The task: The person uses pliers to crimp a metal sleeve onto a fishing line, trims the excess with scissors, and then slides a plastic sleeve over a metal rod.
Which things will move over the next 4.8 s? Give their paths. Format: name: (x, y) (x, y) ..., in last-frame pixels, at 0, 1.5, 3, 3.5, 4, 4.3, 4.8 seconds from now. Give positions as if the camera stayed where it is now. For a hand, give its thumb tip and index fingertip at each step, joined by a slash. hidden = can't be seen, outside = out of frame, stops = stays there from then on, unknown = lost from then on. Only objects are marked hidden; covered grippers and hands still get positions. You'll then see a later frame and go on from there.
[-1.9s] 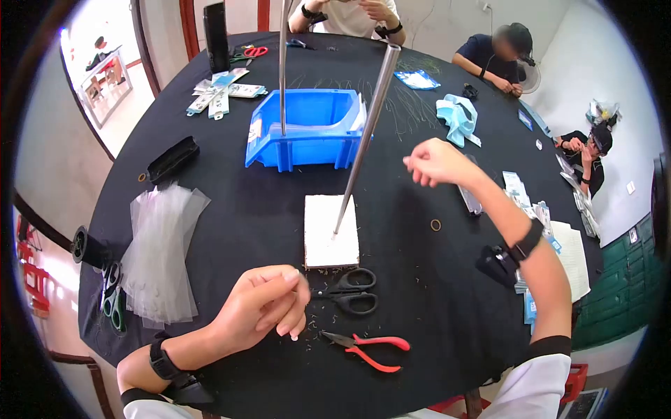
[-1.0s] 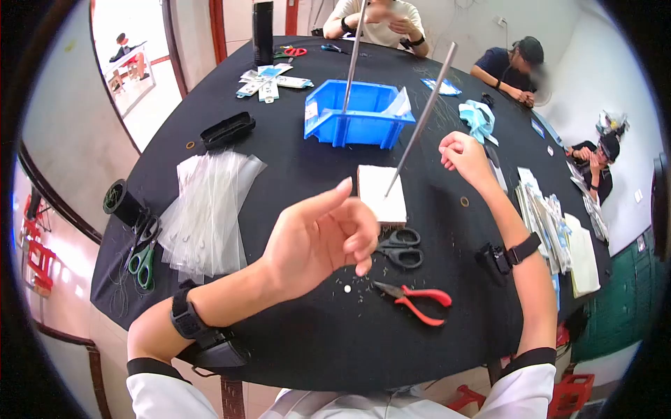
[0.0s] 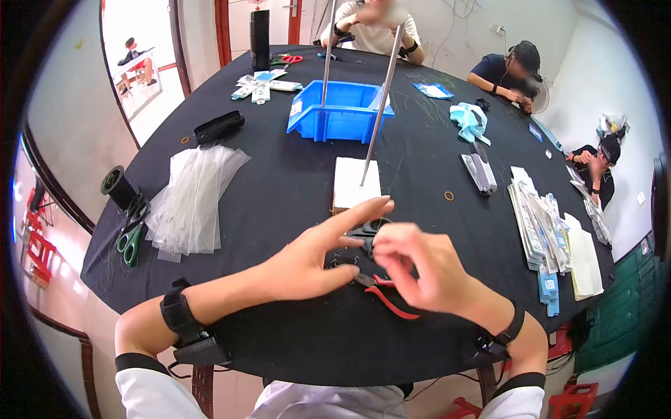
thin fishing line with metal sleeve: hidden (364, 269) (360, 269) (361, 271) (360, 269) (359, 266) (340, 236)
left hand: (357, 270)/(381, 203) (352, 256)/(367, 270) (352, 272)/(356, 287) (354, 273)/(356, 288) (352, 272)/(355, 286) (357, 270)/(361, 286) (334, 237)/(342, 254)
right hand: (386, 254)/(385, 241) (375, 267)/(374, 259) (370, 272)/(368, 262) (372, 274)/(369, 265) (371, 270)/(370, 264) (372, 266)/(371, 262) (366, 288)/(380, 271)

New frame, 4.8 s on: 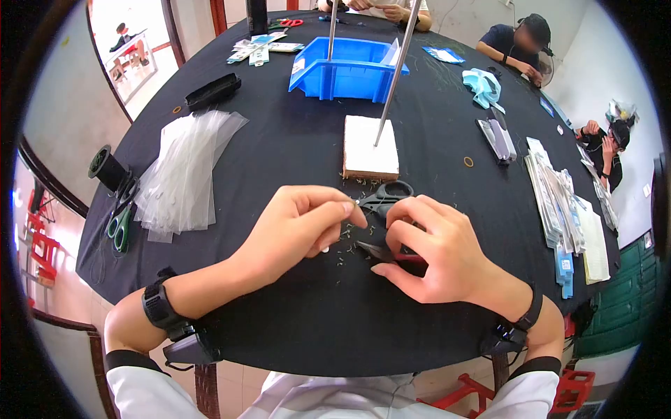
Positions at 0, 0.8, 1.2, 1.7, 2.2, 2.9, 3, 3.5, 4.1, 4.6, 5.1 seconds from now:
red and black pliers: (392, 258) (403, 227) (401, 223) (397, 230) (402, 230) (401, 235) (403, 235) (399, 238) (402, 239) (398, 245) (400, 249)
thin fishing line with metal sleeve: (355, 203) (347, 187) (354, 192) (355, 197) (357, 197) (357, 206) (358, 205) (354, 207) (357, 201) (358, 209) (356, 215)
left hand: (348, 205)/(358, 225) (340, 189)/(353, 205) (347, 194)/(359, 215) (349, 197)/(359, 220) (350, 197)/(359, 219) (354, 209)/(358, 229) (355, 209)/(360, 229) (352, 210)/(353, 233) (349, 185)/(359, 197) (356, 197)/(356, 209) (360, 210)/(359, 219)
right hand: (386, 265)/(403, 246) (392, 246)/(395, 241) (414, 255)/(390, 243) (411, 261)/(390, 257) (411, 261)/(394, 258) (414, 262)/(407, 265) (415, 264)/(409, 269) (403, 260)/(402, 265) (401, 259)/(410, 274) (401, 265)/(400, 286) (402, 271)/(408, 289)

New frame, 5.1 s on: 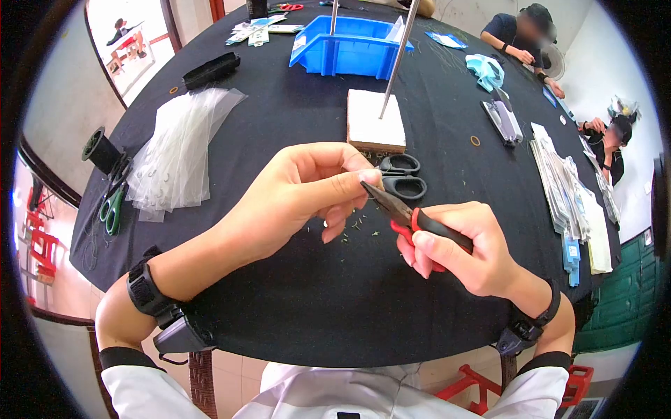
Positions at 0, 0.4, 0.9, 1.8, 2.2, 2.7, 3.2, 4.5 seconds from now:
red and black pliers: (413, 220) (409, 218) (420, 199) (414, 197) (416, 198) (414, 200) (413, 201) (418, 185)
thin fishing line with metal sleeve: (364, 180) (362, 182) (367, 169) (381, 175) (381, 175) (375, 176) (373, 175) (371, 161)
left hand: (369, 174)/(367, 185) (373, 175)/(369, 189) (364, 168)/(370, 186) (369, 182)/(374, 193) stops
right hand: (415, 245)/(421, 267) (422, 235)/(412, 258) (422, 222)/(420, 239) (419, 213)/(406, 227) (418, 218)/(418, 239) (414, 223)/(414, 231) (412, 224)/(414, 225) (419, 213)/(431, 191)

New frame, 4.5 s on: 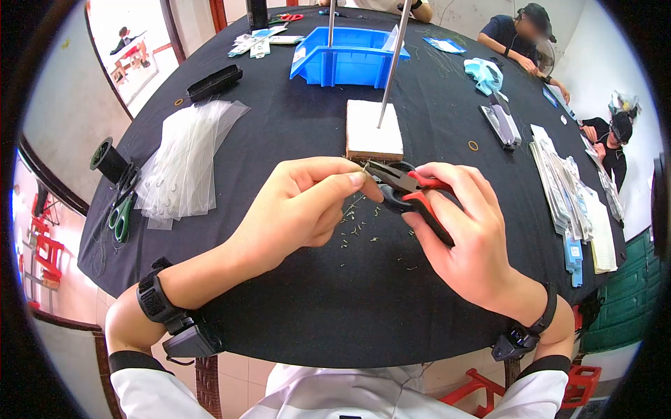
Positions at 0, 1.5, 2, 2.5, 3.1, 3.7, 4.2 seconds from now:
red and black pliers: (413, 192) (413, 208) (415, 188) (409, 192) (415, 200) (418, 195) (421, 191)
thin fishing line with metal sleeve: (366, 171) (391, 229) (360, 171) (361, 172) (367, 177) (371, 175) (375, 184)
left hand: (357, 172)/(373, 199) (382, 234)/(381, 240) (349, 173)/(355, 180) (354, 176)/(356, 180) (360, 180)/(364, 188) (366, 180)/(373, 213) (372, 188)/(372, 216)
right hand: (415, 219)/(426, 197) (407, 236)/(408, 218) (433, 210)/(423, 190) (434, 219)/(424, 198) (407, 226)/(424, 214) (414, 215)/(422, 210) (416, 209)/(424, 205)

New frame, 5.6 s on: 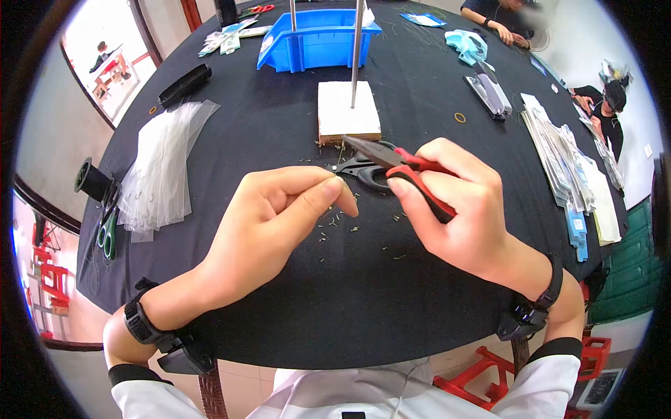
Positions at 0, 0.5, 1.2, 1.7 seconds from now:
red and black pliers: (402, 166) (403, 170) (391, 176) (385, 183)
thin fishing line with metal sleeve: (338, 174) (335, 152) (328, 161) (323, 162)
left hand: (336, 178)/(343, 210) (317, 154)/(327, 159) (318, 166)/(321, 166) (316, 165)/(317, 168)
right hand: (395, 190)/(412, 187) (397, 195)/(421, 191) (391, 199)/(401, 192) (393, 191)/(385, 207)

